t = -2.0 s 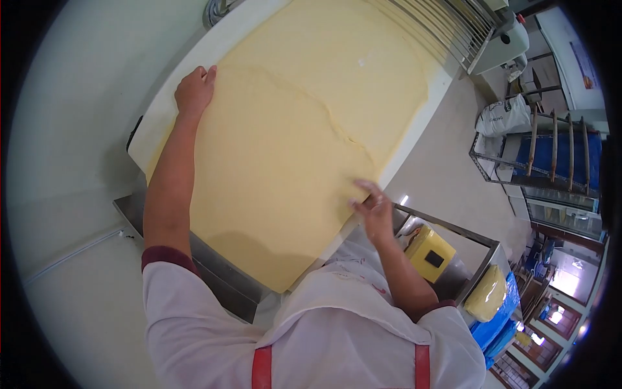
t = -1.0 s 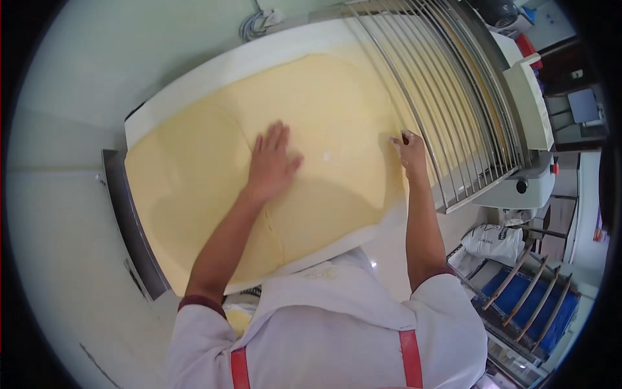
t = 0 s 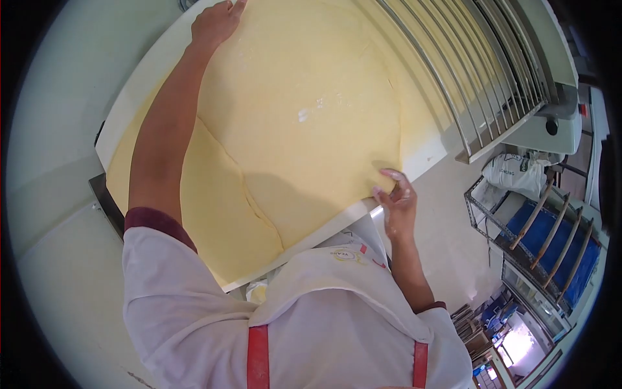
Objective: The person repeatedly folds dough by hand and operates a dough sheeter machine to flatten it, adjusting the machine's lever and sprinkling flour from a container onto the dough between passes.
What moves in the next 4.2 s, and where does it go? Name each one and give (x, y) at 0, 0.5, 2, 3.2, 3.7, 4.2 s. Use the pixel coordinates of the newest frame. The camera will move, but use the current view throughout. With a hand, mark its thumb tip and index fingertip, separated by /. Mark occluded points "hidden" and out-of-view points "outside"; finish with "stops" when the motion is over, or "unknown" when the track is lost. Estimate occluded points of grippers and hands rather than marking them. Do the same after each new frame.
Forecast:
yellow dough sheet: (267, 131) (253, 161) (205, 190) (192, 194) (195, 194) (195, 189)
left hand: (244, 2)/(229, 12) (211, 24)/(203, 33) (116, 158)/(115, 155) (193, 120)/(199, 116) (171, 134)/(173, 132) (232, 146)/(194, 127)
right hand: (372, 185)/(379, 173) (347, 209)/(353, 198) (227, 285)/(226, 273) (262, 145)/(255, 110) (259, 139)/(251, 88) (228, 95)/(225, 52)

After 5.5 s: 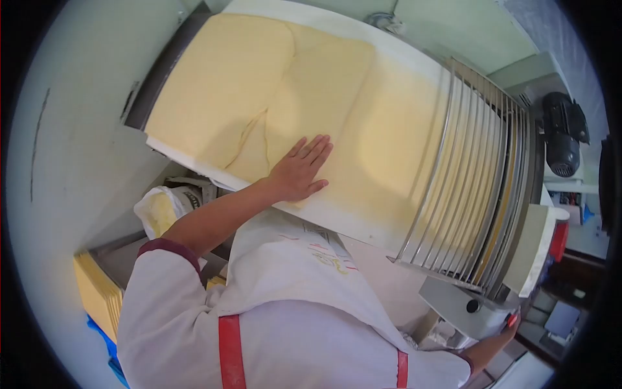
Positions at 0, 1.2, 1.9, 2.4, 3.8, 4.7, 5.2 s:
yellow dough sheet: (258, 105) (282, 104) (259, 68) (233, 87) (317, 118) (318, 92) (374, 104)
left hand: (324, 177)/(326, 141) (251, 56)/(254, 38) (268, 20)/(262, 19) (209, 45)/(208, 30) (318, 42)/(317, 39) (342, 27)/(331, 18) (444, 45)/(427, 39)

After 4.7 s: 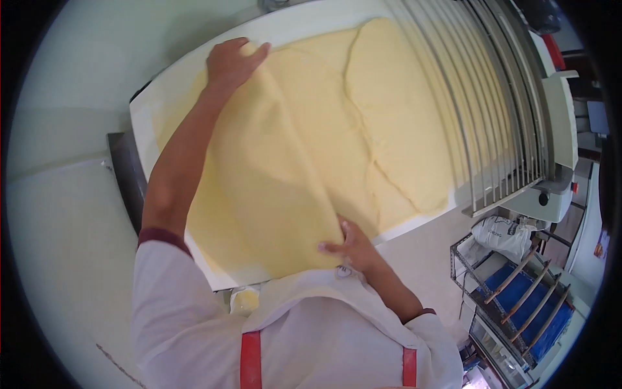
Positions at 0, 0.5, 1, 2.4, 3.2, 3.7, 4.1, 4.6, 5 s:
yellow dough sheet: (316, 146) (411, 124) (407, 105) (401, 172) (375, 164) (379, 143) (376, 124) (376, 113) (293, 140)
left hand: (266, 47)/(241, 45) outside (404, 15)/(381, 11) (339, 150)/(314, 122) (314, 101)/(299, 70) (392, 31)/(375, 17) (396, 35)/(388, 26) (370, 2)/outside (145, 199)/(122, 173)
right hand: (319, 248)/(318, 225) (431, 218)/(424, 196) (445, 201)/(445, 176) (589, 149)/(587, 141) (504, 277)/(508, 270) (447, 196)/(450, 191) (444, 200)/(445, 191) (482, 177)/(481, 156) (504, 148)/(504, 118)

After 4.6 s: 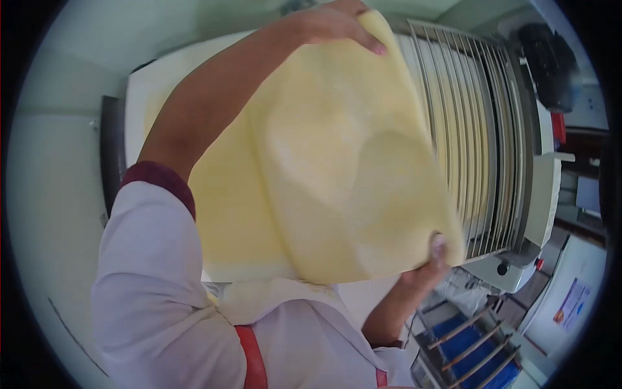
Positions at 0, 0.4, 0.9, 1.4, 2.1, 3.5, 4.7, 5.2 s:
yellow dough sheet: (350, 160) (271, 138) (256, 200) (268, 191) (350, 212) (552, 225) stops
left hand: (379, 50)/(366, 21) (118, 193)/(104, 163) (229, 240)/(213, 214) (265, 227)/(255, 199) (384, 219)/(380, 189) (493, 284)/(488, 282) (500, 288)/(500, 282) (501, 285)/(499, 280)
right hand: (438, 243)/(444, 223) (465, 226)/(475, 197) (329, 217)/(330, 186) (293, 222)/(301, 190) (404, 237)/(420, 217) (536, 230)/(533, 222) (532, 278)/(535, 281) (506, 290)/(503, 282)

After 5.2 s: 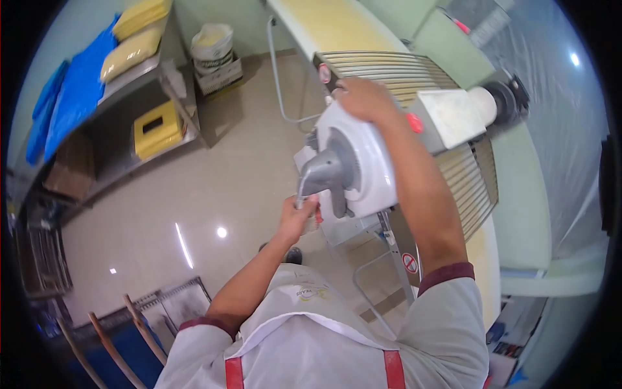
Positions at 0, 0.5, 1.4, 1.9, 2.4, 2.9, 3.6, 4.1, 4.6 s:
yellow dough sheet: (466, 194) (466, 194) (466, 194) (431, 193) (355, 41) (355, 41) (355, 41) (355, 41) (377, 67)
left hand: (315, 195)/(316, 208) (320, 195)/(317, 212) (309, 190)/(307, 197) (298, 184)/(300, 190) (311, 188)/(309, 197) (315, 192)/(314, 196) (312, 196)/(309, 189) (298, 48)/(299, 46) (332, 52)/(338, 52)
right hand: (341, 96)/(346, 92) (341, 91)/(349, 95) (455, 258)/(464, 253) (433, 243)/(444, 227) (450, 233)/(461, 223) (440, 185)/(424, 173) (427, 168)/(433, 158) (440, 173)/(435, 165) (443, 181)/(437, 182)

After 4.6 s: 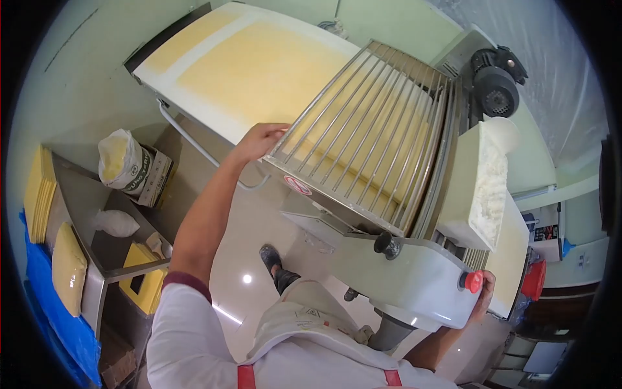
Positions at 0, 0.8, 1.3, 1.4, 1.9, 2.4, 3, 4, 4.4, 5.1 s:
yellow dough sheet: (364, 141) (511, 282) (511, 282) (511, 282) (511, 282) (511, 282) (511, 282) (508, 236) (503, 233) (268, 71)
gray metal sheeter lever: (389, 334) (386, 330) (381, 323) (380, 324) (381, 325) (378, 326) (377, 339) (351, 345) (342, 338) (383, 335)
left hand: (279, 134)/(284, 124) (386, 344)/(381, 331) (381, 333)/(372, 328) (382, 333)/(372, 328) (378, 335)/(367, 331) (380, 337)/(365, 327) (384, 346)/(353, 331) (356, 358)/(323, 340) (336, 353)/(321, 331) (371, 351)/(366, 333)
right hand: (491, 291)/(482, 275) (475, 318)/(477, 305) (371, 287)/(382, 257) (373, 285)/(384, 255) (367, 289)/(379, 255) (423, 344)/(423, 326) (479, 193)/(480, 170) (494, 220)/(498, 210) (472, 265)/(472, 253) (474, 295)/(474, 282)

